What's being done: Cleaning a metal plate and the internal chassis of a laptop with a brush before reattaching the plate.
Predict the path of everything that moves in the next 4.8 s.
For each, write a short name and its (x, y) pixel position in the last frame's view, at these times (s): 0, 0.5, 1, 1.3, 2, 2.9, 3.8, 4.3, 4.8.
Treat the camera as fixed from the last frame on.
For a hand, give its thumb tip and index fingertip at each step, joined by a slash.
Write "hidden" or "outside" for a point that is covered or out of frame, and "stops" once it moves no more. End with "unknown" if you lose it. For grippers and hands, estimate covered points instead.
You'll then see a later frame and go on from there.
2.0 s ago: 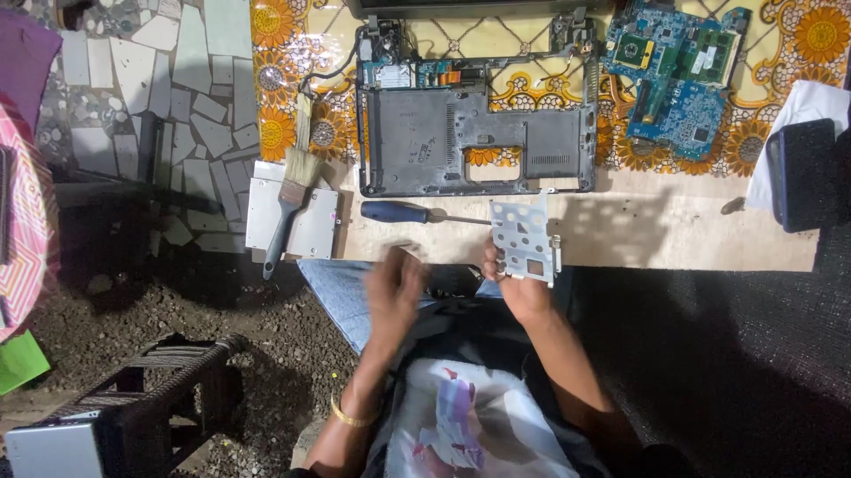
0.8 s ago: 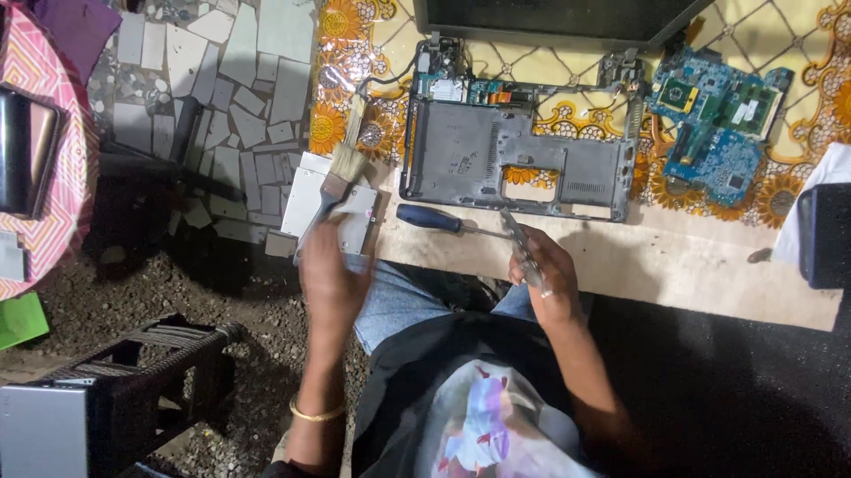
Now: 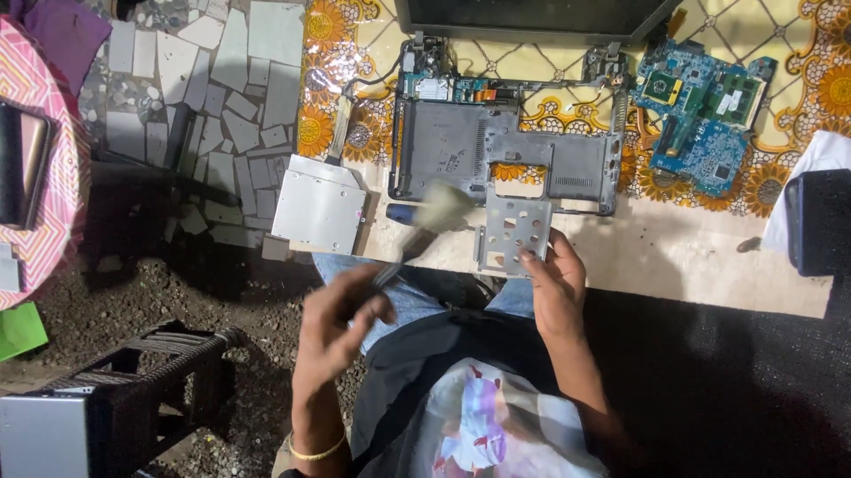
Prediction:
perforated metal plate: (515, 235) (516, 235) (520, 243) (522, 238) (551, 188) (557, 195) (551, 221) (561, 212) (523, 199)
paintbrush with dark handle: (419, 239) (485, 252) (473, 262) (442, 244) (502, 216) (519, 208) (512, 212) (503, 261) (444, 216)
left hand: (381, 305)/(387, 278) (455, 299)/(452, 284) (453, 303)/(448, 284) (385, 269)/(394, 261) (462, 287)/(475, 266) (490, 277)/(501, 253) (463, 280)/(475, 252) (428, 300)/(466, 286) (353, 284)/(389, 256)
right hand: (526, 253)/(531, 228) (520, 250)/(526, 220) (523, 251)/(527, 226) (542, 238)/(541, 219) (538, 207)/(531, 166) (612, 191)/(565, 142) (609, 204)/(548, 167) (623, 211)/(556, 160) (545, 201)/(541, 193)

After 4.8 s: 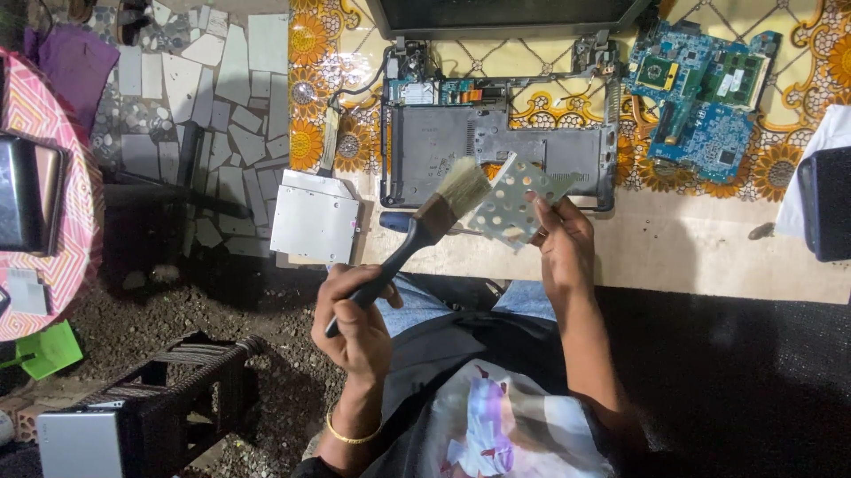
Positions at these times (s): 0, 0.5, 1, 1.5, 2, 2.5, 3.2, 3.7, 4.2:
perforated metal plate: (516, 200) (518, 190) (520, 186) (504, 203) (502, 206) (519, 200) (648, 235) (604, 222) (601, 224)
paintbrush with dark handle: (423, 231) (475, 255) (458, 261) (474, 240) (486, 277) (504, 288) (546, 165) (578, 170) (570, 187)
left hand: (336, 305)/(375, 273) (416, 287)/(437, 270) (382, 304)/(421, 287) (432, 301)/(447, 273) (458, 309)/(469, 300) (511, 344)/(503, 328) (541, 196)/(541, 174) (570, 187)/(570, 178) (548, 179)/(553, 178)
right hand: (539, 202)/(534, 194) (546, 216)/(539, 205) (544, 209)/(537, 191) (535, 223)/(529, 197) (526, 214)/(522, 203) (544, 205)/(541, 231) (675, 218)/(657, 214) (636, 197)/(620, 237) (639, 195)/(621, 229)

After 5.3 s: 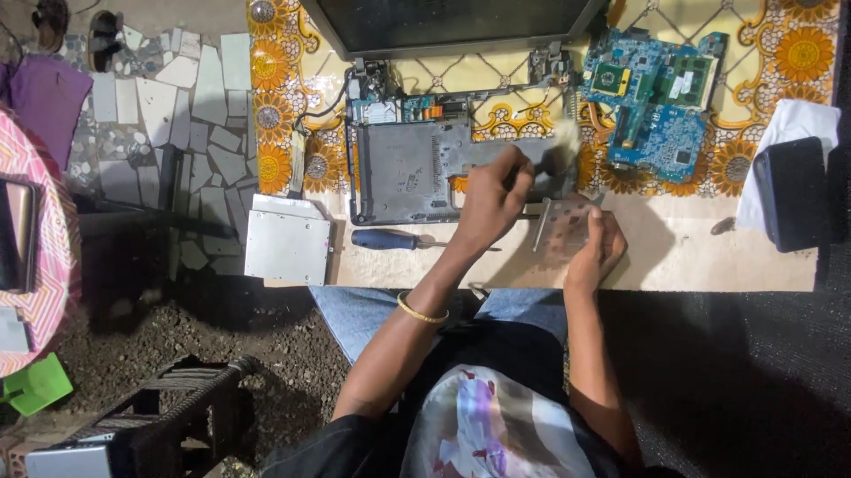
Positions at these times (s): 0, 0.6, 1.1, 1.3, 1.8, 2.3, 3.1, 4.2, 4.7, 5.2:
paintbrush with dark handle: (544, 165) (529, 184) (525, 159) (545, 186) (563, 142) (552, 166) (548, 175) (518, 168) (495, 189) (504, 168)
left hand: (530, 172)/(534, 178) (508, 172)/(513, 180) (504, 159)/(512, 166) (538, 187)/(536, 188) (562, 144)/(560, 146) (532, 158)/(538, 163) (535, 181)/(535, 176) (523, 174)/(522, 178) (502, 177)/(510, 189) (518, 183)/(518, 175)
right hand: (597, 205)/(581, 234) (600, 204)/(590, 225) (602, 206)/(586, 232) (602, 204)/(582, 229) (602, 215)/(596, 212) (599, 200)/(578, 227) (612, 207)/(593, 237) (618, 209)/(600, 225) (614, 211)/(596, 232) (610, 208)/(598, 217)

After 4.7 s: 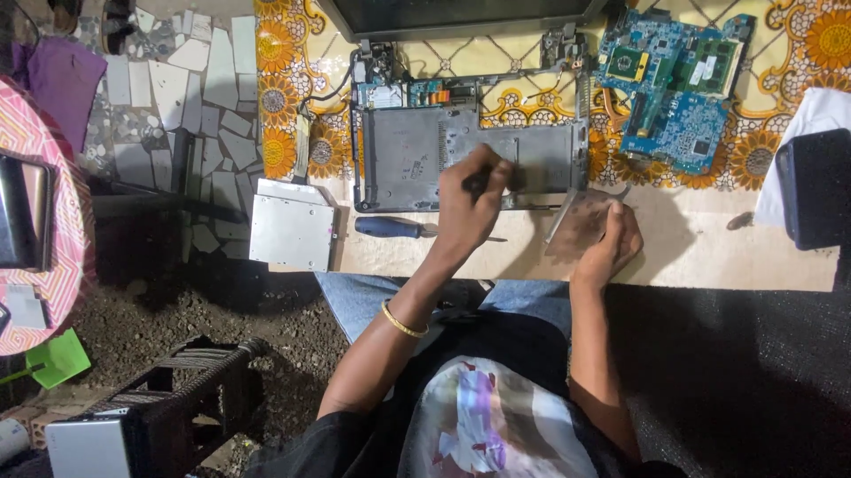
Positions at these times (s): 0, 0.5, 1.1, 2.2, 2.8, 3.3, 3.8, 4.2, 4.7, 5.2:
paintbrush with dark handle: (499, 178) (509, 156) (489, 175) (518, 140) (551, 143) (518, 150) (530, 143) (550, 146) (535, 152) (484, 171)
left hand: (506, 165)/(514, 178) (523, 171)/(523, 164) (486, 171)/(489, 178) (535, 166)/(540, 155) (549, 167)/(556, 159) (522, 173)/(526, 179) (534, 163)/(535, 163) (568, 174)/(575, 167) (540, 174)/(549, 166) (441, 207)/(469, 181)
right hand: (623, 202)/(603, 224) (619, 199)/(606, 209) (621, 200)/(601, 214) (615, 201)/(603, 212) (616, 196)/(622, 207) (616, 201)/(608, 206) (620, 197)/(600, 219) (623, 196)/(600, 217) (619, 197)/(600, 221) (617, 204)/(620, 210)

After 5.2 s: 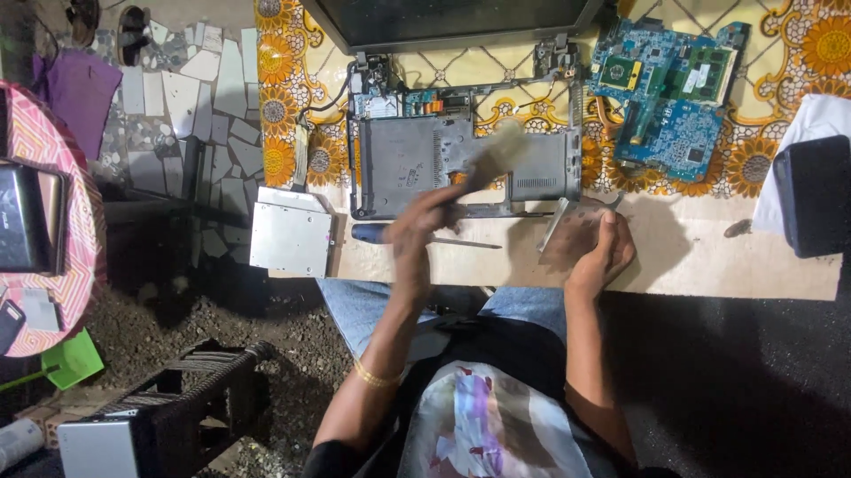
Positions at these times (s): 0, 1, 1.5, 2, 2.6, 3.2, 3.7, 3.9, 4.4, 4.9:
perforated metal plate: (573, 231) (574, 231) (581, 231) (564, 250) (572, 228) stops
paintbrush with dark handle: (472, 179) (296, 201) stops
small green-handled screwdriver: (657, 81) (657, 81) hidden hidden (450, 128) (451, 73) (452, 95) stops
left hand: (427, 216)/(457, 189) (356, 227)/(352, 217) (667, 100)/(657, 106) (637, 142)/(645, 136) (445, 155)/(442, 153) (428, 76)/(425, 94) (423, 95)/(432, 105) (422, 96)/(427, 109) (418, 108)/(435, 104) (424, 63)/(451, 58)
right hand: (609, 212)/(614, 217) (611, 213)/(598, 221) (608, 217)/(594, 214) (614, 221)/(599, 229) (610, 205)/(594, 226) (607, 212)/(587, 204) (607, 211)/(585, 203) (606, 211)/(585, 203) (604, 213)/(584, 210) (608, 214)/(589, 217)

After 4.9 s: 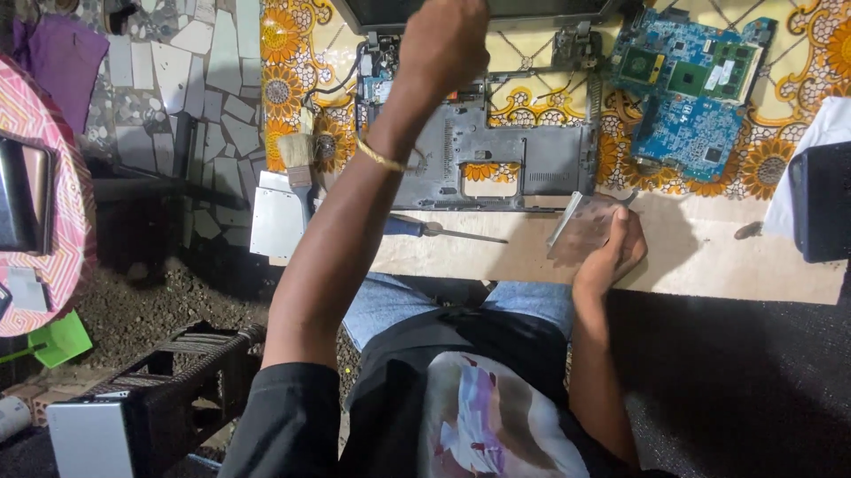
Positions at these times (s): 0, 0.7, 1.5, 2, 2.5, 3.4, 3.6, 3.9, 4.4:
perforated metal plate: (584, 226) (586, 225) (587, 225) (616, 227) (613, 226) stops
small green-handled screwdriver: (468, 79) (462, 71) (534, 203) (563, 194) (560, 195) (559, 193) (558, 193) (564, 200) (491, 187)
left hand: (442, 47)/(470, 42) (428, 54)/(426, 77) (522, 225)/(531, 200) (553, 210)/(564, 190) (549, 211)/(559, 192) (551, 208)/(562, 192) (548, 209)/(560, 189) (557, 214)/(568, 196) (494, 206)/(503, 179)
right hand: (624, 213)/(604, 215) (625, 214)/(609, 216) (630, 197)/(605, 217) (643, 210)/(626, 207) (641, 208)/(620, 210) (633, 212)/(611, 209) (636, 208)/(609, 206) (636, 204)/(619, 196) (640, 208)/(613, 210)

